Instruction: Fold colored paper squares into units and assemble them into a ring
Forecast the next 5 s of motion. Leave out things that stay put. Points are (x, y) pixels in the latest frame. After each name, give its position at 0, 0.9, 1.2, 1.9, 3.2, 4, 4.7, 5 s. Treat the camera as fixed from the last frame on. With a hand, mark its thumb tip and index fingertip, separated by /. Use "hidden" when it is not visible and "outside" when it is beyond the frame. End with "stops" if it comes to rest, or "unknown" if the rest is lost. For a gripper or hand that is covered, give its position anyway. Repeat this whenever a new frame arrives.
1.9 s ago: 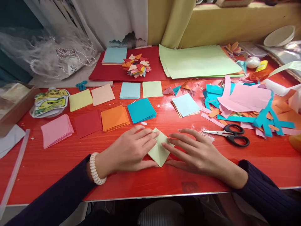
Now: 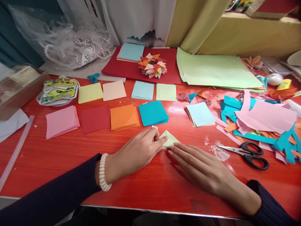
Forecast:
light green folded paper square: (168, 139) (167, 139) (168, 137) (168, 137) (167, 136) (174, 138) (173, 146) (179, 148)
left hand: (165, 147)/(168, 139) (162, 145)/(167, 138) (160, 144)/(167, 138) (162, 145)/(166, 138) (169, 157)/(168, 150) (147, 154)/(152, 151) (167, 157)/(166, 143) (167, 149)/(170, 149)
right hand: (183, 165)/(172, 155) (182, 164)/(169, 153) (181, 163)/(170, 152) (181, 162)/(170, 150) (185, 155)/(178, 137) (206, 151)/(194, 137) (206, 146)/(200, 132) (194, 157)/(184, 147)

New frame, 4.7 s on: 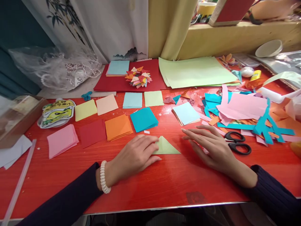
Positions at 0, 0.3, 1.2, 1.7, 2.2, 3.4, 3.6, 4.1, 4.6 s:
left hand: (159, 158)/(158, 146) (158, 150)/(162, 150) (157, 155)/(162, 150) (156, 161)/(161, 155) (157, 163)/(163, 155) (157, 162)/(161, 155) (156, 161)/(157, 159) (157, 155)/(159, 154) (158, 163)/(159, 159)
right hand: (192, 142)/(182, 131) (183, 153)/(173, 146) (175, 156)/(169, 155) (168, 150)/(169, 151) (168, 149)/(169, 149) (191, 170)/(178, 163) (191, 154)/(179, 145) (177, 159)/(168, 159) (168, 151)/(167, 151)

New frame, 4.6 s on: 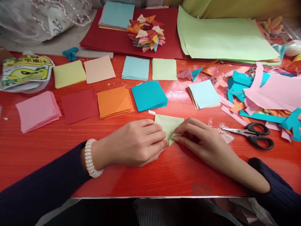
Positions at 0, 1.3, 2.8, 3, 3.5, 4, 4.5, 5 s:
light green folded paper square: (169, 127) (169, 127) (169, 134) (169, 133) (171, 134) (172, 144) (169, 145) (168, 140)
left hand: (163, 150)/(164, 146) (164, 157)/(166, 148) (162, 155)/(165, 150) (163, 158)/(169, 150) (165, 160)/(169, 150) (160, 150)/(158, 145) (159, 142)/(163, 139) (162, 157)/(164, 141)
right hand: (176, 137)/(175, 137) (191, 143)/(178, 135) (174, 141)/(175, 139) (175, 140)/(176, 136) (187, 146)/(174, 141) (187, 146)/(177, 132) (184, 156)/(176, 144) (185, 156)/(175, 154)

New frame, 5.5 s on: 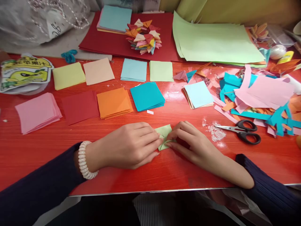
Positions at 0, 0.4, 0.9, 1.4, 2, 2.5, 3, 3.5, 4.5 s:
left hand: (158, 153)/(159, 146) (157, 159)/(162, 149) (158, 158)/(159, 149) (158, 158)/(158, 149) (156, 162)/(162, 150) (157, 161)/(165, 151) (164, 154)/(167, 139) (159, 152)/(166, 146) (160, 133)/(161, 126)
right hand: (170, 143)/(170, 143) (168, 142)/(169, 140) (184, 152)/(172, 141) (189, 151)/(177, 141) (187, 150)/(176, 141) (180, 148)/(176, 142) (177, 148)/(173, 144) (177, 148)/(171, 143) (172, 132)/(173, 131)

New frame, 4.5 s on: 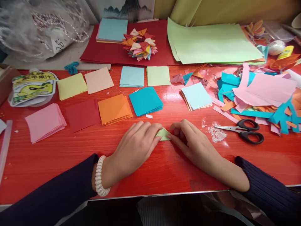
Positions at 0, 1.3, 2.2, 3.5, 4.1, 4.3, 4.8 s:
light green folded paper square: (163, 135) (164, 136) (170, 140) (167, 136) (167, 129) stops
left hand: (159, 136)/(161, 129) (152, 143)/(156, 141) (162, 151)/(163, 137) (166, 149)/(164, 142) (165, 129)/(165, 126) (164, 127)/(166, 127) (162, 134)/(162, 132)
right hand: (171, 135)/(173, 133) (185, 148)/(173, 139) (193, 144)/(183, 138) (178, 142)/(173, 140) (174, 128)/(173, 127) (175, 127)/(173, 126) (180, 135)/(170, 130)

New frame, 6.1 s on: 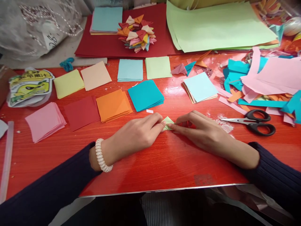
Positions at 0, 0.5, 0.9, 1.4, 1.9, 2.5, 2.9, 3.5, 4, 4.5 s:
light green folded paper square: (167, 124) (167, 123) (168, 123) (170, 124) (169, 124) (167, 129) (168, 126) (170, 129) stops
left hand: (161, 129)/(160, 125) (159, 133)/(162, 124) (157, 134)/(164, 126) (161, 139)/(169, 130) (167, 132)/(165, 130) (167, 132)/(165, 130) (170, 132)/(170, 117) (162, 131)/(167, 129) (163, 135)/(162, 132) (167, 134)/(169, 128)
right hand: (181, 130)/(168, 125) (178, 135)/(168, 127) (179, 136)/(172, 129) (181, 131)/(177, 129) (175, 128)/(174, 121) (175, 130)/(172, 126) (179, 132)/(176, 121) (183, 130)/(177, 132) (178, 132)/(174, 130) (178, 130)/(173, 129)

